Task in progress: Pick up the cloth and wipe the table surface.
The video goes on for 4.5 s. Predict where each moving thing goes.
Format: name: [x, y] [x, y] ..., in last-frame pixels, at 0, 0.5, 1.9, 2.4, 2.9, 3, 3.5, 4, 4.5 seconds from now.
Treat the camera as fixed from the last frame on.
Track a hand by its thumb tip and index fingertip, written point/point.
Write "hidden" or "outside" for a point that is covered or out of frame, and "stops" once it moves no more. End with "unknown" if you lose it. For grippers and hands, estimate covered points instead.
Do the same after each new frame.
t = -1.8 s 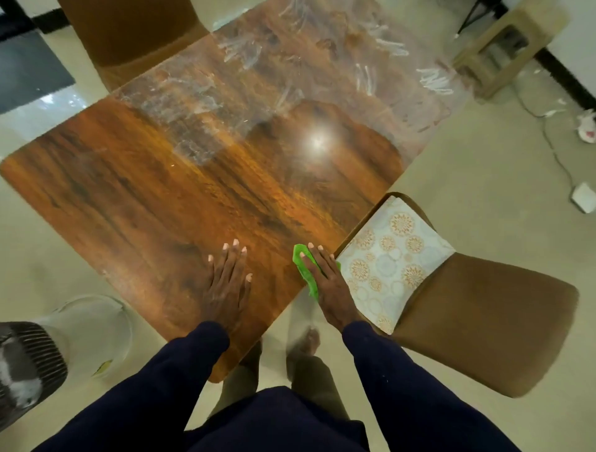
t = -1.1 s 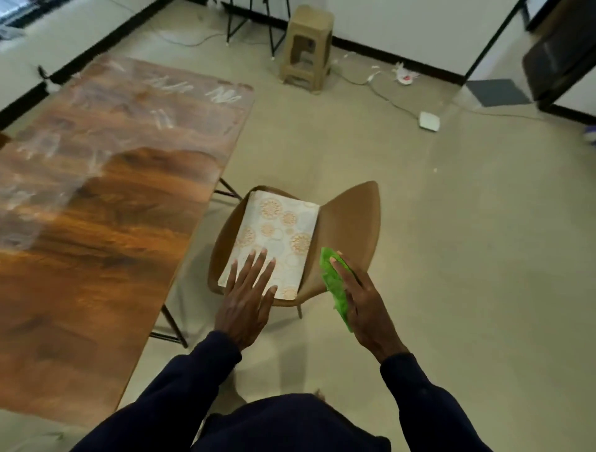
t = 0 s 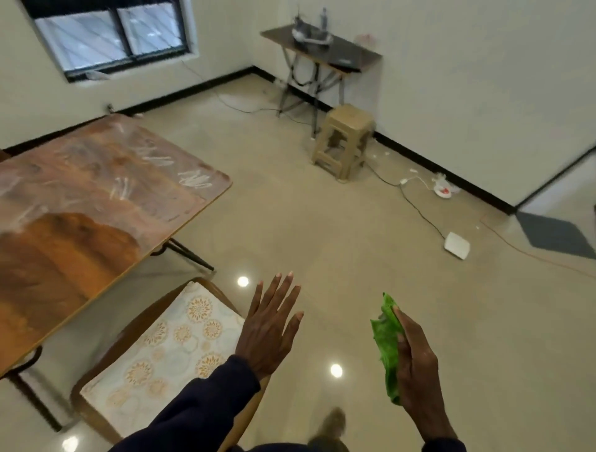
green cleaning cloth: [388, 347] [329, 207] [163, 178] [123, 200] [148, 213] [127, 217] [121, 229] stops
left hand: [297, 310]/[296, 283] [266, 219]/[252, 207] [142, 195]/[125, 198] [119, 236]/[103, 240] [118, 256]/[100, 261] [122, 259]/[104, 262] [126, 268]/[105, 273] [132, 266]/[112, 271] [130, 263]/[110, 269]
right hand: [402, 334]/[393, 308] [331, 204]/[315, 184] [160, 176]/[146, 179] [124, 207]/[109, 204] [155, 222]/[129, 218] [133, 228]/[110, 223] [131, 243]/[103, 240] [134, 239]/[107, 233] [132, 243]/[106, 240]

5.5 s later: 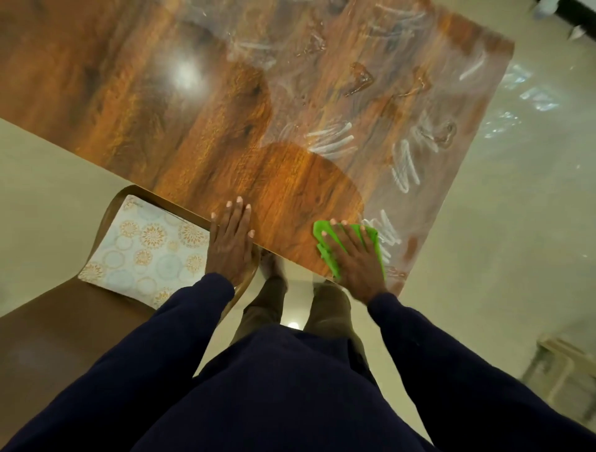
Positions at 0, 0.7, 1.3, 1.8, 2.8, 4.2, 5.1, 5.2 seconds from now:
green cleaning cloth: [345, 248] [367, 233] [349, 230] [378, 285] [396, 190] [313, 211] [361, 187] [357, 198]
left hand: [248, 232]/[243, 208] [276, 254]/[267, 230] [285, 276]/[271, 255] [286, 290]/[271, 267] [352, 267]/[329, 252] [311, 307]/[285, 298] [335, 257]/[311, 244] [335, 250]/[312, 237]
right hand: [327, 249]/[329, 221] [346, 248]/[346, 214] [334, 244]/[324, 214] [381, 293]/[359, 275] [382, 209]/[367, 182] [306, 226]/[284, 216] [350, 200]/[333, 180] [352, 219]/[332, 200]

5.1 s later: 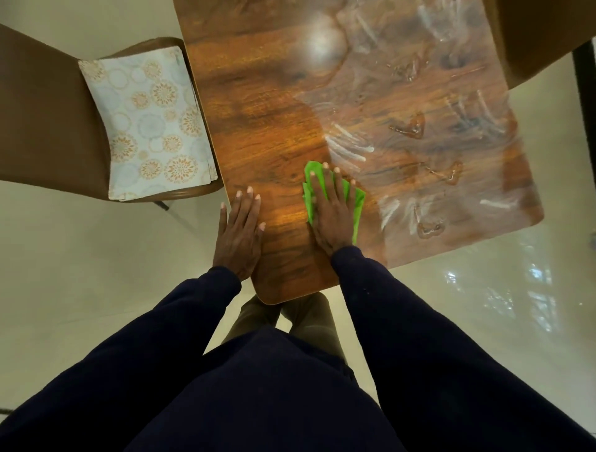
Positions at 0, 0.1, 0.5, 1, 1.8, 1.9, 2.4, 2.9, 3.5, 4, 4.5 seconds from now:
green cleaning cloth: [332, 198] [321, 203] [361, 204] [369, 199] [339, 112] [328, 119] [319, 95] [331, 85] [356, 99] [372, 213] [377, 186]
left hand: [259, 223]/[253, 198] [264, 219]/[259, 194] [289, 222]/[286, 197] [290, 188]/[283, 163] [284, 155]/[271, 130] [284, 154]/[272, 130] [283, 154]/[270, 131] [283, 155]/[269, 131] [282, 155]/[270, 132] [288, 150]/[275, 127] [328, 174]/[322, 151]
right hand: [314, 197]/[318, 172] [301, 213]/[302, 186] [340, 204]/[348, 176] [352, 204]/[355, 179] [324, 115]/[322, 86] [314, 134]/[306, 108] [303, 102]/[296, 78] [312, 92]/[306, 70] [336, 102]/[332, 80] [352, 223]/[352, 193] [356, 198]/[361, 169]

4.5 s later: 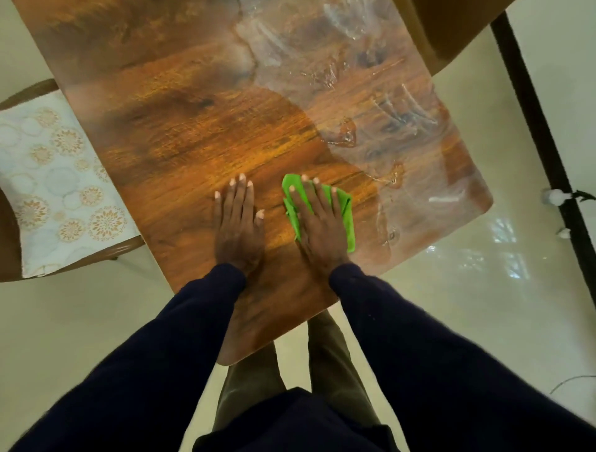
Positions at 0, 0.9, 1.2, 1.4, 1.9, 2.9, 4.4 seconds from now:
green cleaning cloth: [318, 210] [360, 225] [382, 159] [346, 138] [361, 128] [416, 223] [427, 171]
left hand: [261, 209]/[249, 184] [302, 210]/[289, 185] [301, 210]/[286, 185] [301, 211]/[286, 186] [301, 210]/[287, 186] [359, 197]/[349, 174] [367, 195]/[347, 172]
right hand: [299, 227]/[297, 195] [341, 239]/[334, 208] [361, 156]/[356, 132] [329, 147]/[321, 123] [345, 132]/[339, 106] [394, 237]/[396, 207] [413, 182]/[398, 159]

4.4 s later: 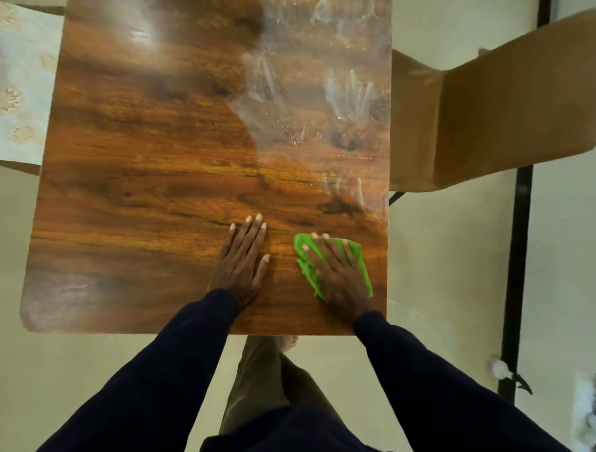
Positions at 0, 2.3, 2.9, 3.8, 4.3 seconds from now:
green cleaning cloth: [332, 265] [357, 193] [305, 160] [334, 138] [330, 163]
left hand: [263, 253]/[258, 222] [281, 204]/[254, 202] stops
right hand: [313, 266]/[314, 238] [349, 220]/[328, 194] [302, 179]/[278, 164] [329, 156]/[304, 141] [329, 188]/[303, 169]

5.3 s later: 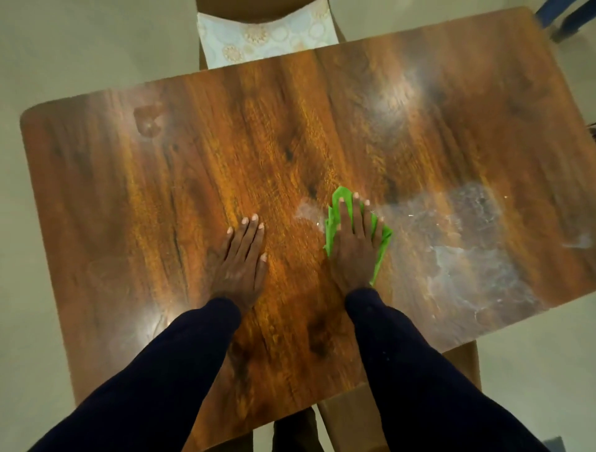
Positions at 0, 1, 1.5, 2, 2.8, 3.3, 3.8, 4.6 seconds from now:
green cleaning cloth: [356, 232] [350, 236] [319, 276] [341, 265] [369, 313] [416, 247] [423, 235] [381, 178]
left hand: [259, 254]/[255, 224] [259, 252]/[255, 224] [255, 251]/[254, 224] [260, 255]/[259, 228] [325, 246]/[325, 221] [327, 246]/[325, 219] [321, 241]/[314, 213] [322, 241]/[314, 212]
right hand: [338, 229]/[346, 200] [330, 247]/[329, 217] [302, 297]/[296, 262] [321, 260]/[330, 235] [340, 312]/[358, 282] [398, 237]/[409, 214] [407, 231]/[414, 207] [368, 176]/[364, 153]

